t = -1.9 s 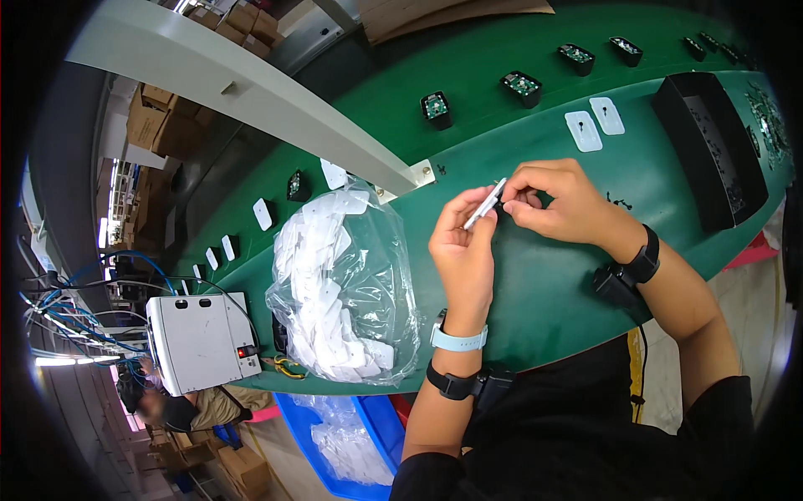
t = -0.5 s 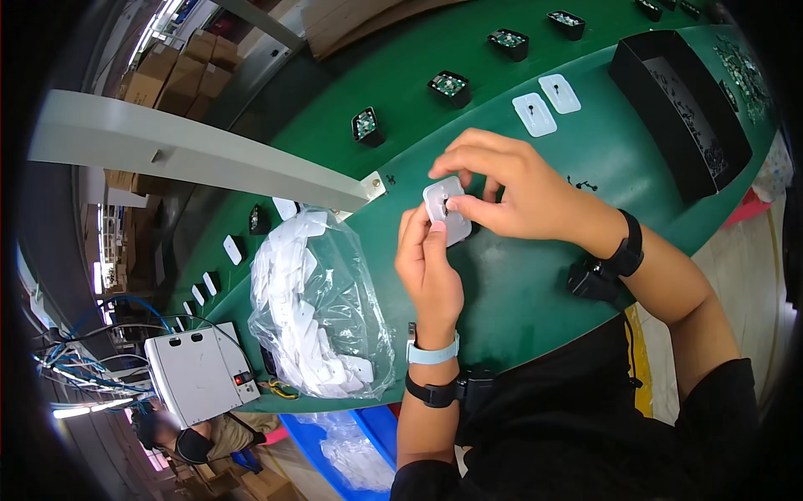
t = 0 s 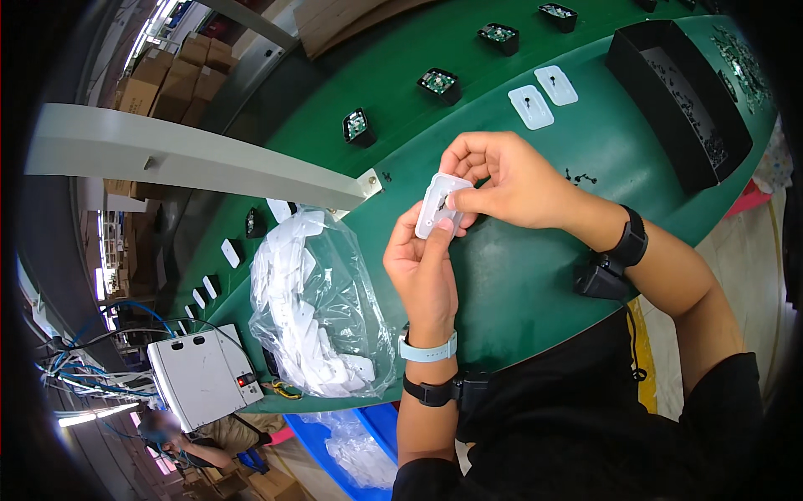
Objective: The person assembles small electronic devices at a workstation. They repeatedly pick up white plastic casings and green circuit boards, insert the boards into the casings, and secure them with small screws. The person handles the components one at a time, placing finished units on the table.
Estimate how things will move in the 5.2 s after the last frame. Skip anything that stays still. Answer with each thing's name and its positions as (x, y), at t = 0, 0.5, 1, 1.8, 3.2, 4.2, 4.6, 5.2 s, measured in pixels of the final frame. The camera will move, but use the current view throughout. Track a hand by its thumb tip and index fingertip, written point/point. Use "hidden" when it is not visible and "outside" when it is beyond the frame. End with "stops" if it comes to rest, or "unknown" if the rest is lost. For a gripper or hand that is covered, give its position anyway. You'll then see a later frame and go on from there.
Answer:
white plastic cover: (442, 205) (433, 220) (453, 166) (464, 204) (433, 262) (431, 279) stops
black housing with circuit board: (255, 223) (255, 223) (286, 248) (348, 295) (413, 272) (405, 265) stops
small black pin: (443, 202) (436, 214) (455, 156) (464, 193) hidden (427, 275) stops
left hand: (440, 217)/(438, 198) (427, 223)/(433, 196) (234, 227)/(228, 231) (362, 319)/(321, 284) (436, 287)/(411, 248) (420, 283)/(387, 254) (427, 289)/(393, 258) (429, 293)/(386, 267)
right hand: (454, 203)/(447, 182) (454, 249)/(416, 197) (477, 175)/(428, 133) (484, 229)/(430, 172) (453, 294)/(414, 242) (444, 282)/(409, 251) (446, 289)/(408, 262) (443, 288)/(422, 255)

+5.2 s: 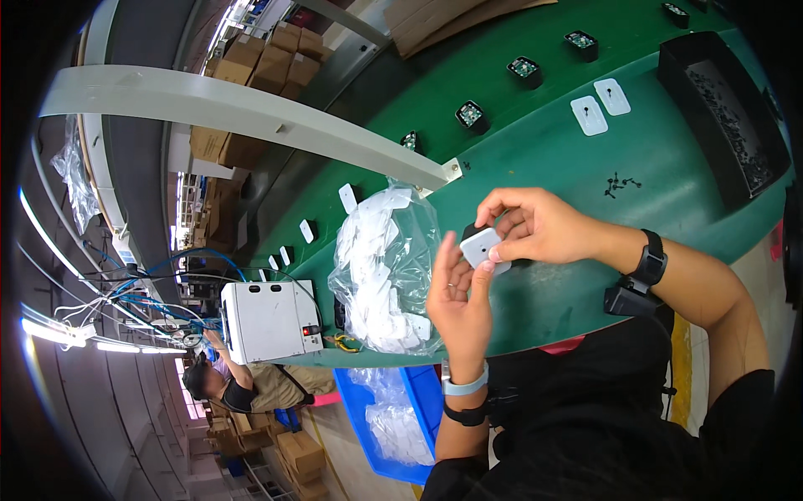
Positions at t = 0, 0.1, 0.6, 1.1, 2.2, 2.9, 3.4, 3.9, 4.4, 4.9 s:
white plastic cover: (484, 249) (486, 245) (468, 246) (313, 219) stops
black housing with circuit board: (470, 233) (474, 224) (471, 225) hidden (318, 219) stops
left hand: (486, 263)/(454, 237) (480, 264)/(453, 246) (483, 258)/(459, 244) (320, 219)/(312, 226) (396, 214)/(394, 199) (509, 184)/(500, 152) (509, 179)/(511, 159) (514, 180)/(507, 160) (518, 192)/(509, 165) (513, 194)/(509, 168)
right hand: (497, 257)/(484, 229) (495, 252)/(487, 223) (490, 255)/(484, 232) (514, 270)/(507, 258) (523, 255)/(510, 259) (642, 184)/(636, 174) (647, 177)/(649, 173) (527, 180)/(529, 170) (528, 180)/(537, 174) (522, 178)/(529, 163)

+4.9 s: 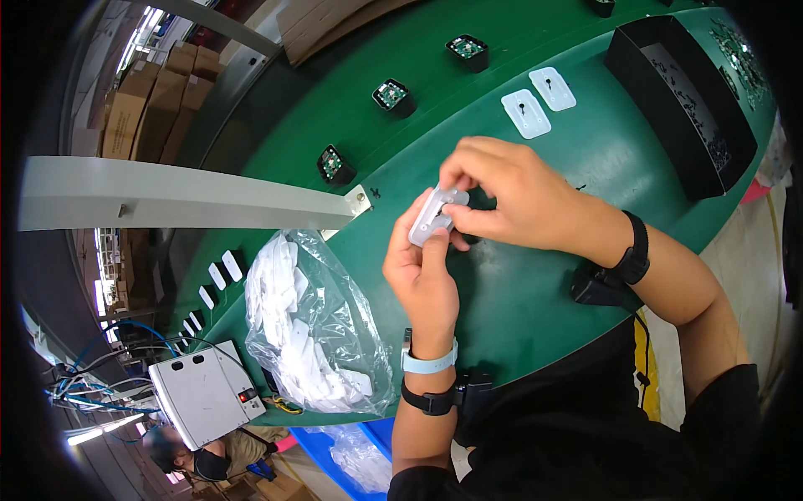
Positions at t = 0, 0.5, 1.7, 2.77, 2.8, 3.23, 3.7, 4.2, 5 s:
white plastic cover: (435, 214) (438, 226) (470, 187) (442, 189) (442, 190) (449, 188) (448, 204) (429, 227) (258, 231)
black housing with circuit board: (270, 206) (270, 206) (340, 303) (420, 196) (420, 197) (425, 188) (427, 193) (407, 219) (267, 228)
small black pin: (440, 210) (444, 216) (461, 175) (451, 185) (450, 185) (448, 187) (446, 203) hidden hidden
left hand: (441, 226)/(430, 192) (432, 221)/(448, 206) (332, 326)/(310, 279) (429, 215)/(415, 192) (428, 216)/(415, 193) (432, 209)/(400, 183) (442, 207)/(419, 176) (431, 233)/(403, 201) (251, 227)/(241, 221)
right hand: (451, 206)/(458, 187) (459, 238)/(433, 191) (483, 213)/(428, 156) (453, 229)/(422, 166) (452, 230)/(422, 168) (451, 224)/(437, 164) (458, 219)/(433, 181) (447, 247)/(422, 203) (477, 218)/(461, 218)

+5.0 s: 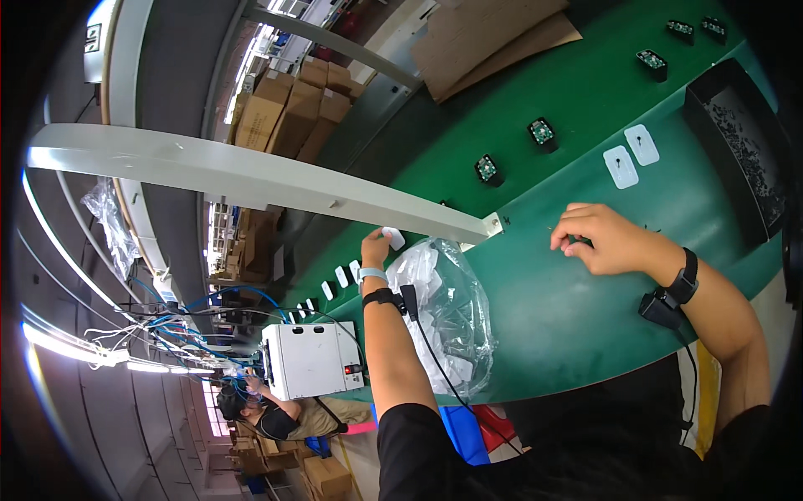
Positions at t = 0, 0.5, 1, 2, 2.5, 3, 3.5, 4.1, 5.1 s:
white plastic cover: (394, 237) (379, 254) stops
white plastic cover: hidden hidden hidden hidden hidden (510, 254) (546, 226) (541, 239) (554, 237)
black housing with circuit board: (403, 235) (389, 252) stops
left hand: (388, 232)/(378, 226) (446, 303)/(446, 301) (421, 285)/(408, 275) (419, 291)/(418, 277) (441, 292)/(438, 274) (519, 259)/(491, 222) (561, 241)/(528, 205) (528, 245)/(512, 224) (547, 243)/(536, 222)
right hand: (576, 248)/(564, 246) (576, 236)/(569, 239) (574, 230)/(566, 233) (654, 181)/(654, 176) (661, 232)/(657, 230) (640, 216)/(641, 214) (568, 234)/(567, 229) (565, 249)/(565, 239) (561, 232)/(556, 218)

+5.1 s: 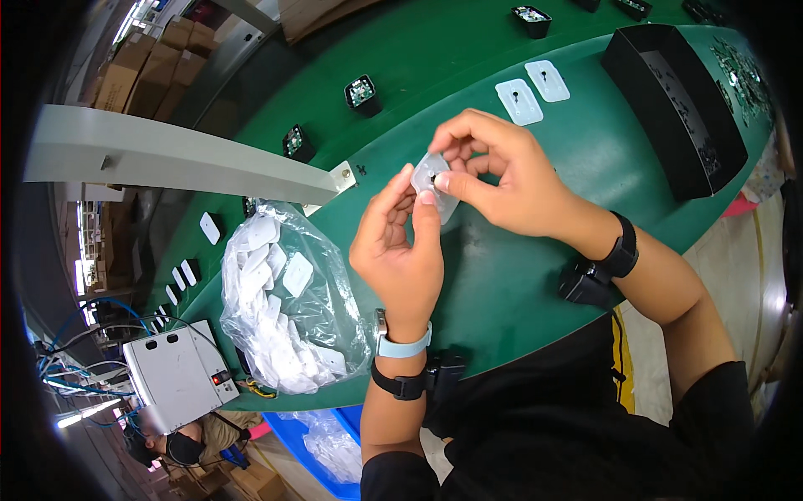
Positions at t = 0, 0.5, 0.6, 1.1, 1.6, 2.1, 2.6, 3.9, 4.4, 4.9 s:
white plastic cover: (434, 185) (437, 180) (434, 184) (437, 197) (457, 149) (465, 149) (463, 158) (442, 175) stops
black housing with circuit board: (250, 205) (250, 205) (250, 205) (250, 205) (250, 205) (190, 245) (398, 183) (420, 182) stops
small black pin: (433, 179) (436, 177) (433, 180) (435, 193) (457, 137) (464, 137) (459, 147) hidden hidden hidden
left hand: (425, 194)/(407, 165) (434, 192)/(410, 161) (436, 195)/(412, 163) (432, 203)/(402, 168) (226, 212)/(215, 189) (224, 250)/(201, 232) (363, 188)/(393, 153) (437, 207)/(395, 163) stops
right hand: (446, 177)/(437, 158) (442, 177)/(428, 149) (442, 179)/(431, 156) (450, 225)/(416, 159) (490, 145)/(422, 104) (491, 142)/(427, 109) (491, 155)/(426, 117) (449, 204)/(417, 142) stops

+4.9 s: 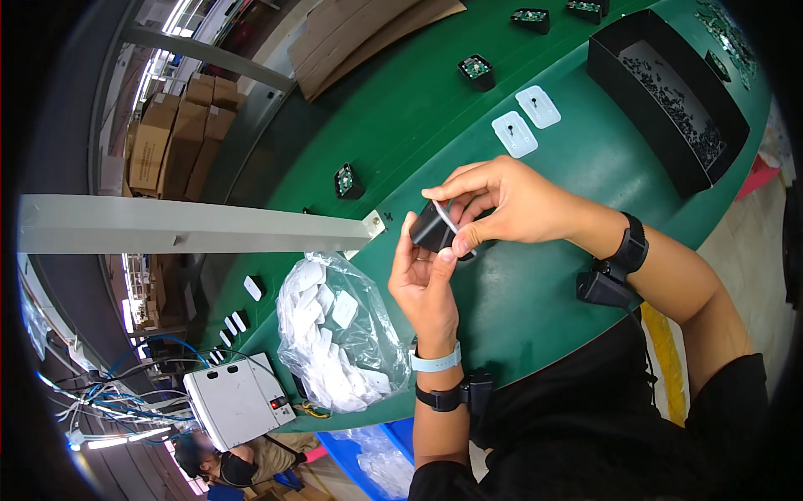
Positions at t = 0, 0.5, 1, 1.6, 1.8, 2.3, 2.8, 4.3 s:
white plastic cover: (448, 222) (449, 219) (440, 221) (434, 223) (436, 223) (432, 229) (434, 227) (441, 229)
black housing with circuit board: (432, 229) (432, 228) (419, 230) (416, 231) (418, 231) (413, 237) (415, 234) (420, 229)
left hand: (448, 247)/(411, 212) (450, 243)/(409, 211) (443, 249)/(396, 213) (437, 245)/(393, 215) (439, 243)/(395, 215) (436, 249)/(394, 216) (438, 255)/(396, 216) (427, 247)/(396, 213)
right hand: (460, 245)/(424, 198) (461, 242)/(423, 195) (452, 256)/(438, 208) (452, 236)/(434, 216) (455, 233)/(438, 218) (453, 247)/(434, 224) (455, 247)/(439, 221) (450, 246)/(426, 203)

